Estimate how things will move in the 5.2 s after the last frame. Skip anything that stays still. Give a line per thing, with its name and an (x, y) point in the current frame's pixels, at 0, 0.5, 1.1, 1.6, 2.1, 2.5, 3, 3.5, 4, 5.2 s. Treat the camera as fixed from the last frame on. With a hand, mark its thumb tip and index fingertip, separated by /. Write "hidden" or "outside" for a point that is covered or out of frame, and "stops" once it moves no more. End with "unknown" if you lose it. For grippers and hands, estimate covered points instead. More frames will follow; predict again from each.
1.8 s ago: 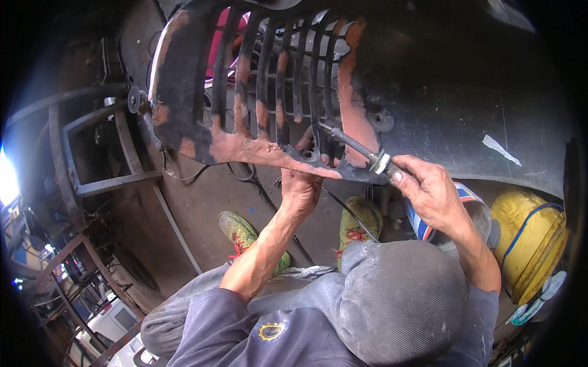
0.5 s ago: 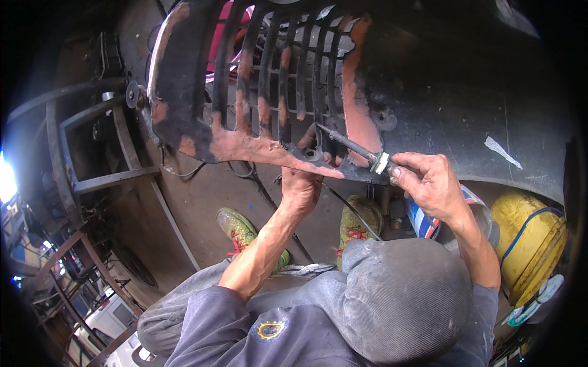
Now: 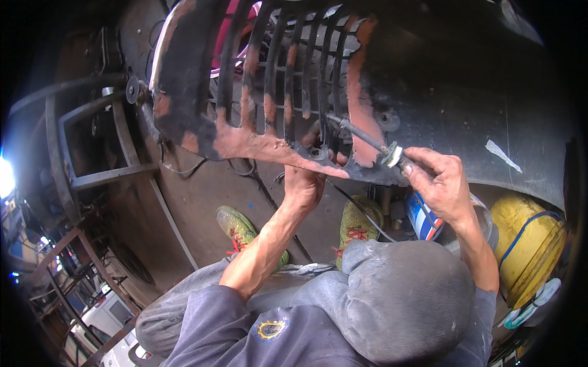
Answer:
soldering iron with green collar: (387, 152) (390, 140) (391, 143) (388, 148) (383, 151) (387, 146) (383, 152) stops
left hand: (325, 151)/(322, 126) (334, 159)/(321, 126) (335, 163)/(321, 128) (335, 160)/(321, 127) (335, 164)/(321, 128) (334, 160)/(320, 128) (333, 162)/(319, 127) (331, 162)/(321, 128) (332, 162)/(318, 128) (330, 157)/(316, 128)
right hand: (408, 171)/(404, 155) (412, 160)/(408, 143) (412, 164)/(409, 144) (407, 166)/(406, 147) (403, 165)/(402, 150) (406, 160)/(403, 149) (402, 162)/(398, 149) (401, 161)/(397, 152) stops

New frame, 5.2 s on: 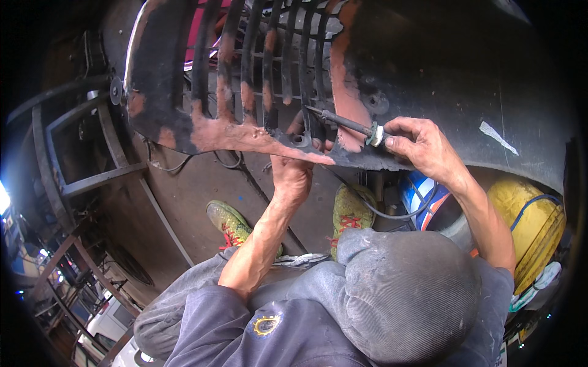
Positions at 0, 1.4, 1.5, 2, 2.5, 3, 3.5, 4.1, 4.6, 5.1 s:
soldering iron with green collar: (370, 133) (321, 61) (314, 63) (315, 59) (313, 58) (306, 63) (328, 51) (321, 91) (322, 91) (325, 105)
right hand: (390, 143)/(385, 137) (319, 104)/(319, 90) (312, 105)/(313, 88) (309, 98)/(309, 82) (311, 95)/(309, 79) (311, 99)/(305, 80) (332, 92)/(324, 79) (335, 130)/(311, 115) (330, 128)/(316, 115) (337, 146)/(315, 133)

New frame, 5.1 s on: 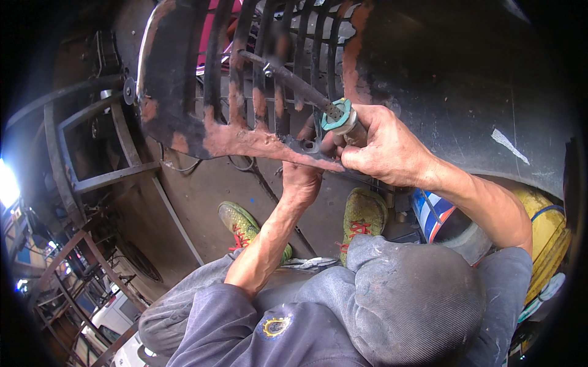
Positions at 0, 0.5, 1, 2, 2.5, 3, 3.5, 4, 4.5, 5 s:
soldering iron with green collar: (335, 113) (336, 111) (336, 115) (345, 104) (331, 99) (311, 116) (309, 116) (357, 75) (376, 113) (374, 150)
left hand: (328, 148)/(314, 117) (325, 146)/(317, 121) (324, 146)/(318, 124) (325, 146)/(320, 122) (319, 152)/(315, 131) (307, 159)/(307, 137) (310, 164)/(305, 137) (327, 158)/(319, 129) (325, 158)/(313, 123) (326, 170)/(311, 137)
right hand: (347, 154)/(325, 140) (351, 148)/(328, 133) (350, 148)/(329, 134) (354, 142)/(342, 129) (353, 130)/(341, 121) (337, 141)/(329, 129) (333, 143)/(327, 126) (381, 112)/(372, 97) (404, 148)/(396, 134) (404, 180)/(393, 158)

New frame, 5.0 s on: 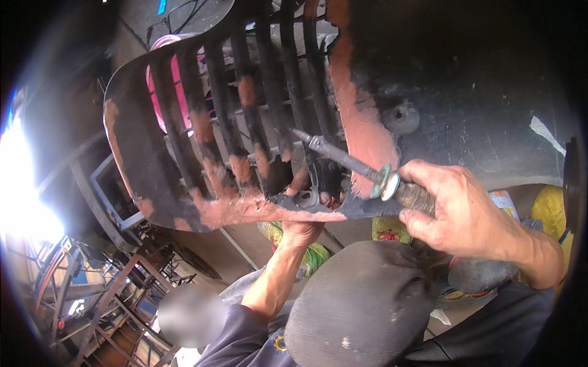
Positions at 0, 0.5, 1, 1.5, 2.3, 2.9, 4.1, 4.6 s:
soldering iron with green collar: (379, 180) (371, 170) (344, 155) (386, 140) (426, 164) (418, 162) (452, 219) (414, 213)
left hand: (331, 203)/(318, 160) (336, 195)/(323, 163) (342, 196)/(336, 156) (348, 185)/(335, 142) (349, 181)/(339, 146) (355, 190)/(336, 147) (354, 191)/(336, 146) (361, 186)/(350, 147)
right hand: (413, 215)/(404, 186) (397, 199)/(385, 176) (373, 186)/(364, 169) (398, 182)/(394, 160) (453, 180)/(452, 158) (448, 184)/(432, 173) (460, 265)/(474, 236) (438, 251)/(437, 223)

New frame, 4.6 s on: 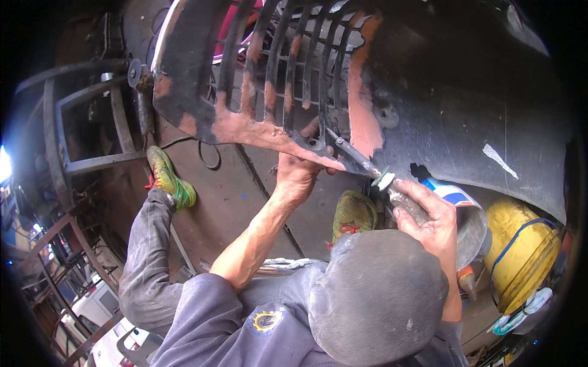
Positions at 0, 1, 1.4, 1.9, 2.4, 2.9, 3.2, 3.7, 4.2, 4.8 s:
soldering iron with green collar: (380, 176) (379, 175) (378, 174) (412, 158) (401, 166) (386, 147) (366, 108) (349, 132) (345, 134) (339, 131)
left hand: (332, 156)/(326, 126) (335, 159)/(328, 124) (336, 156)/(327, 123) (335, 155)/(325, 120) (332, 156)/(320, 119) (331, 150)/(320, 116) (331, 147)/(322, 116) (337, 155)/(328, 127) (333, 161)/(322, 133) (324, 156)/(323, 139)
right hand: (401, 213)/(400, 185) (401, 212)/(398, 185) (401, 211)/(397, 185) (417, 199)/(424, 167) (401, 207)/(411, 176) (385, 193)/(401, 157) (364, 160)/(371, 125) (347, 174)/(358, 148) (347, 176)/(355, 150) (347, 174)/(353, 151)

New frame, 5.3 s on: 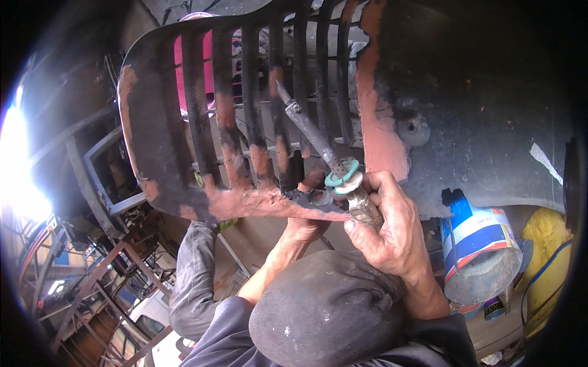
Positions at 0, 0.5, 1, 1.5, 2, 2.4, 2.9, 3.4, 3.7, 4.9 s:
soldering iron with green collar: (341, 172) (342, 173) (341, 172) (347, 171) (342, 172) (342, 174) (341, 172) (353, 163) (354, 162) (346, 168)
left hand: (335, 194)/(337, 160) (329, 189)/(337, 167) (337, 196)/(335, 160) (339, 194)/(334, 153) (341, 198)/(333, 151) (346, 199)/(338, 152) (340, 195)/(337, 153) (342, 191)/(335, 149) (346, 189)/(335, 149) (347, 192)/(340, 151)
right hand: (354, 223)/(361, 190) (353, 225)/(360, 191) (352, 224)/(359, 190) (352, 222)/(361, 185) (351, 223)/(359, 189) (350, 225)/(358, 189) (350, 224)/(358, 187) (354, 216)/(363, 177) (354, 214)/(363, 175) (350, 221)/(359, 181)

